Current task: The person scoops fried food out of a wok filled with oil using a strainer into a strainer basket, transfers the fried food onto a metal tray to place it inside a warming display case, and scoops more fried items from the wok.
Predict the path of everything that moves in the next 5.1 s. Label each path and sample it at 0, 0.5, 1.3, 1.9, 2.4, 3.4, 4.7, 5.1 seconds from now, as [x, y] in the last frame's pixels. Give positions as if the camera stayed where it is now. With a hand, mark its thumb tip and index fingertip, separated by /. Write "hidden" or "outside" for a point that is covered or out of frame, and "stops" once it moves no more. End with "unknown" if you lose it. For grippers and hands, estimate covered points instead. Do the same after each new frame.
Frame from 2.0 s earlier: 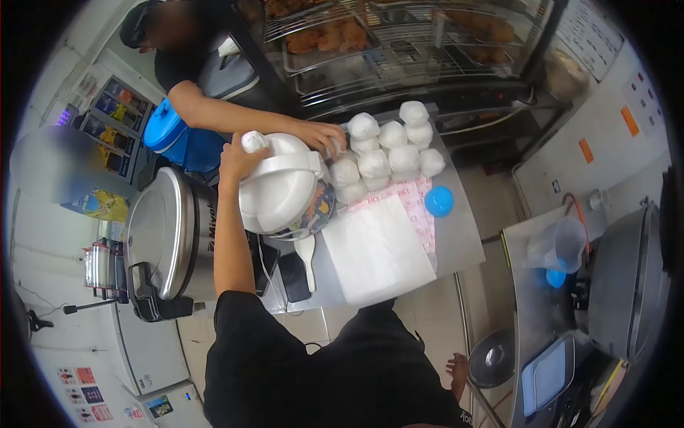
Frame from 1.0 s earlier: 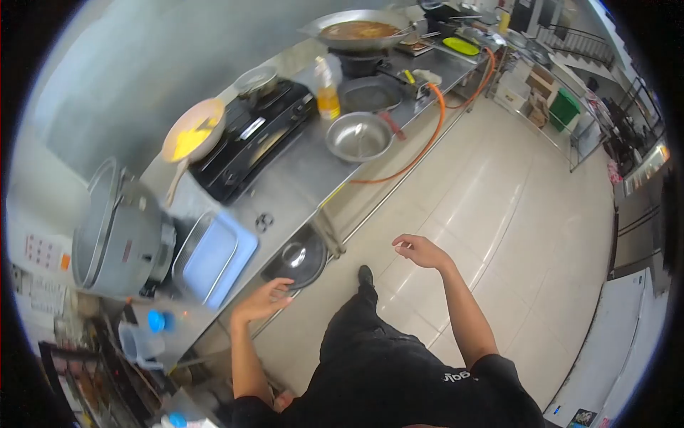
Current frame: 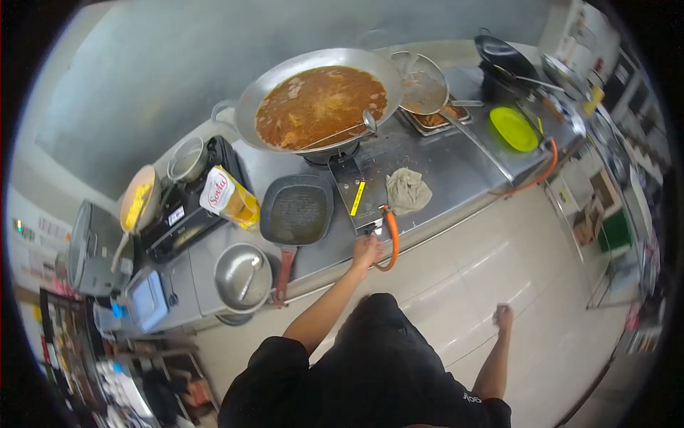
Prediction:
small wire-handled mesh strainer: [420, 88] [420, 88] [418, 84] [355, 5] [365, 85] [317, 111] [344, 83] [341, 86]
fried chicken pieces: hidden hidden hidden hidden hidden [312, 109] [345, 89] [347, 91]
left hand: [375, 234]/[376, 238] [360, 230]/[376, 227] [428, 298]/[424, 311] [411, 294]/[406, 300] [366, 316]/[365, 320] [369, 302]/[369, 305] [381, 297]/[379, 303] [384, 298]/[383, 303]
right hand: [499, 305]/[498, 306] [507, 160]/[503, 161] [470, 80]/[468, 81] [423, 31]/[426, 35] [377, 55]/[377, 50] [384, 70]/[382, 71] [408, 53]/[407, 54] [410, 52]/[409, 51]

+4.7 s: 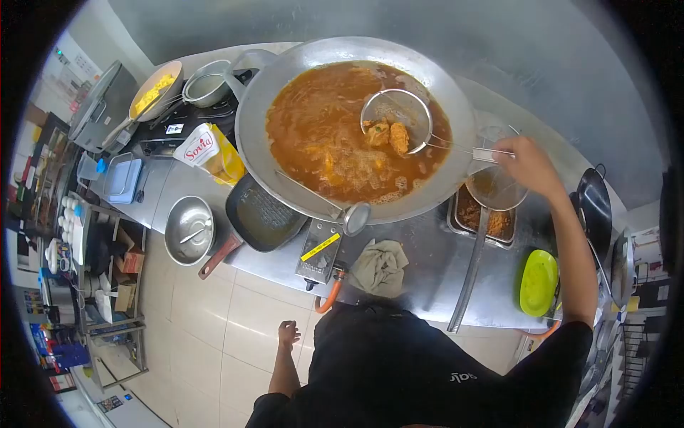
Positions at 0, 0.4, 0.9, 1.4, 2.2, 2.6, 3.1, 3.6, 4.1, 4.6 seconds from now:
small wire-handled mesh strainer: [397, 122] [384, 127] [399, 98] [527, 96] [478, 54] [418, 65] [424, 93] [396, 144] [399, 152] [425, 55]
fried chicken pieces: [387, 135] [379, 145] hidden hidden hidden hidden [417, 101] [394, 164] [404, 187] [391, 154]
left hand: [295, 321]/[293, 322] [297, 324]/[295, 325] [299, 325]/[296, 325] [300, 327]/[298, 328] [297, 323]/[296, 323] [302, 345]/[303, 345] stops
right hand: [501, 154]/[499, 152] [503, 161]/[504, 157] [507, 151]/[508, 148] [588, 202]/[585, 201] [577, 157]/[571, 143] [493, 94]/[487, 91] [522, 132]/[512, 126] [530, 185]/[515, 174] [537, 199]/[518, 183] [515, 81]/[501, 74]

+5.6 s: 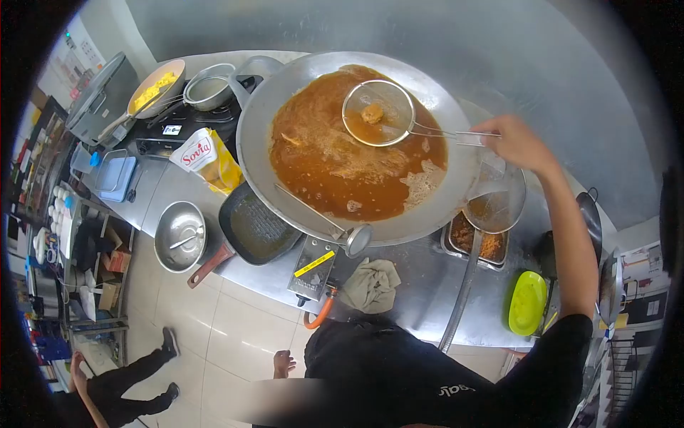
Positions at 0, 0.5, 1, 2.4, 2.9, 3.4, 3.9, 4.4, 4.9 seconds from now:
small wire-handled mesh strainer: [378, 112] [376, 163] [400, 171] [512, 239] [498, 75] [385, 72] [427, 80] [424, 94] [383, 95]
fried chicken pieces: [372, 113] [367, 167] [386, 209] hidden hidden hidden hidden hidden hidden
left hand: [289, 352]/[287, 352] [287, 350]/[285, 350] [286, 350]/[284, 350] [287, 334]/[286, 333] [290, 342]/[288, 343] [293, 355]/[293, 354] [287, 345]/[286, 345] [285, 349]/[285, 348] [283, 351]/[283, 351]
right hand: [485, 140]/[475, 131] [513, 208]/[499, 195] [516, 227]/[503, 215] [531, 323]/[533, 299] [567, 195]/[563, 169] [514, 97]/[494, 86] [514, 85]/[515, 86] [512, 90]/[501, 91] [489, 110]/[471, 106]

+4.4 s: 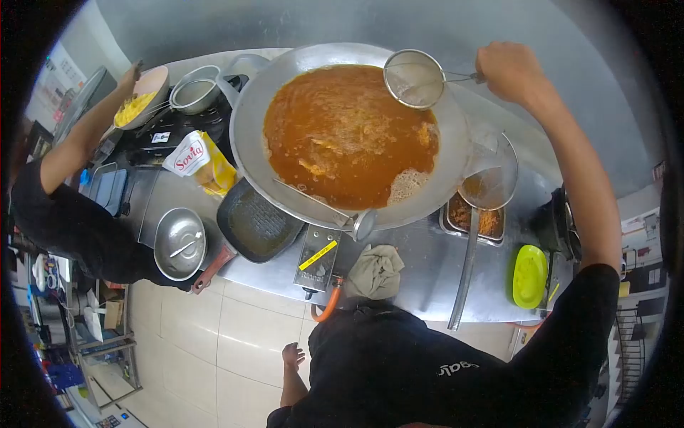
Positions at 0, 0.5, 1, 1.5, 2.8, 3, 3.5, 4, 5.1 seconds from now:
small wire-handled mesh strainer: [415, 79] [375, 83] [356, 131] [347, 145] [415, 129] [408, 133] [407, 136] [407, 137] [410, 161]
fried chicken pieces: hidden hidden hidden [340, 149] [406, 133] [402, 137] [394, 131] [396, 125] [404, 170]
right hand: [499, 71]/[490, 72] [479, 91]/[462, 88] [441, 122]/[429, 120] [472, 154]/[459, 150] [511, 148]/[505, 144] [508, 149]/[506, 148] [500, 139]/[497, 142] [510, 157]/[505, 153] [526, 225]/[518, 214]

